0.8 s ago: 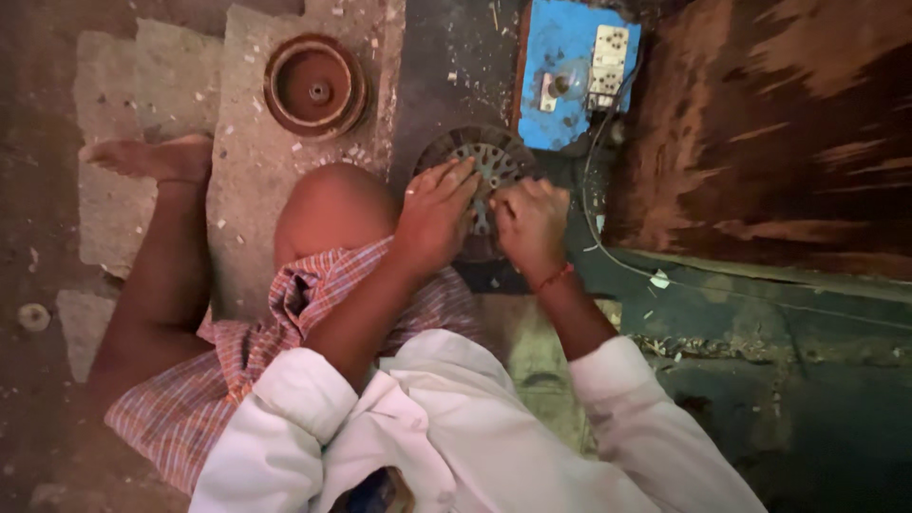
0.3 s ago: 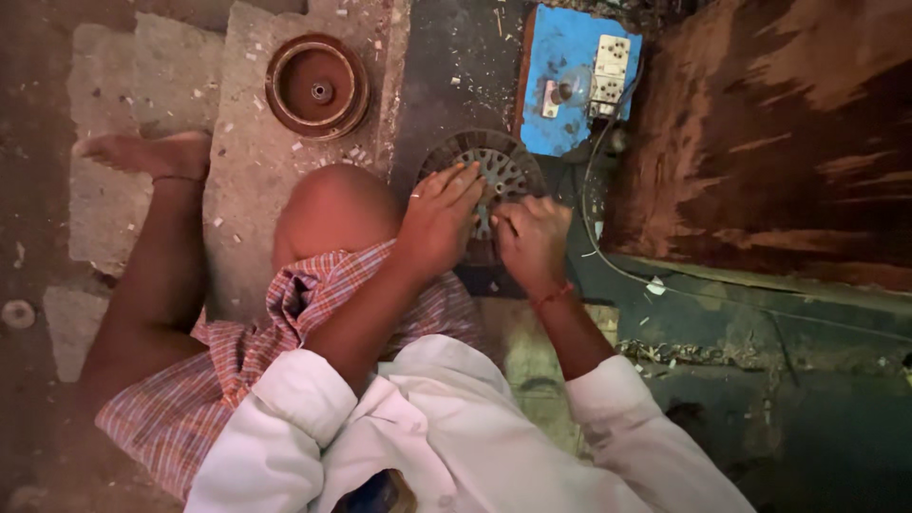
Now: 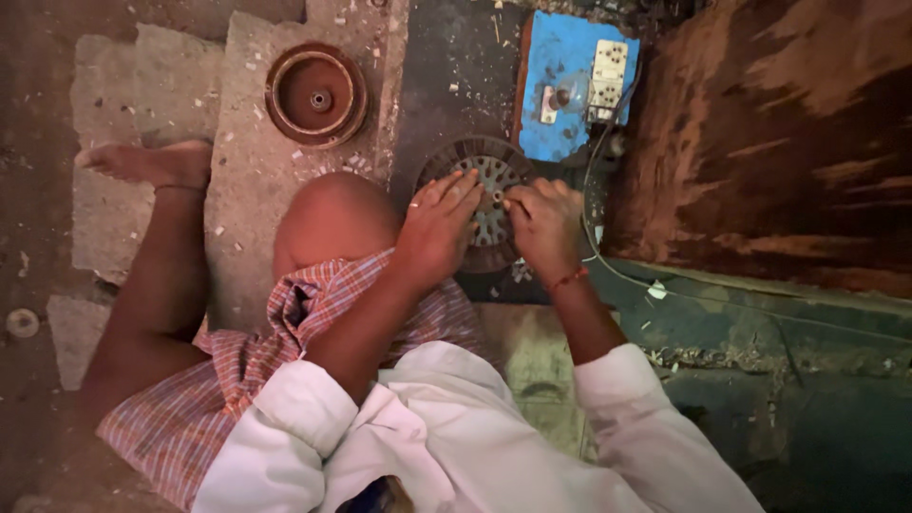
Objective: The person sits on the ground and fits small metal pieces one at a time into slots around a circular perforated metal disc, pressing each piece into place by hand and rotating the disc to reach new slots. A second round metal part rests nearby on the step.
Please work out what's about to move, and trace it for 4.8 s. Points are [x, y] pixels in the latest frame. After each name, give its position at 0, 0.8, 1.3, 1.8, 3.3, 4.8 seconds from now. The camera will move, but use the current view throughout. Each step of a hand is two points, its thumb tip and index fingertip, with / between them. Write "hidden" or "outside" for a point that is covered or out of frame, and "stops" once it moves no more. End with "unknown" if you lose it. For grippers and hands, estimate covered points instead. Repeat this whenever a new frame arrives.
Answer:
small metal piece: hidden hidden hidden [513, 245] [501, 256] [503, 205]
left hand: [473, 230]/[480, 188] [473, 229]/[480, 191] [471, 230]/[480, 190] [500, 259]/[499, 243] [489, 264]/[499, 261] [466, 246]/[466, 207]
right hand: [505, 200]/[508, 199] [505, 191]/[507, 190] [513, 193]/[512, 189] [532, 242]/[523, 238] [513, 253]/[508, 246] [508, 203]/[508, 197]

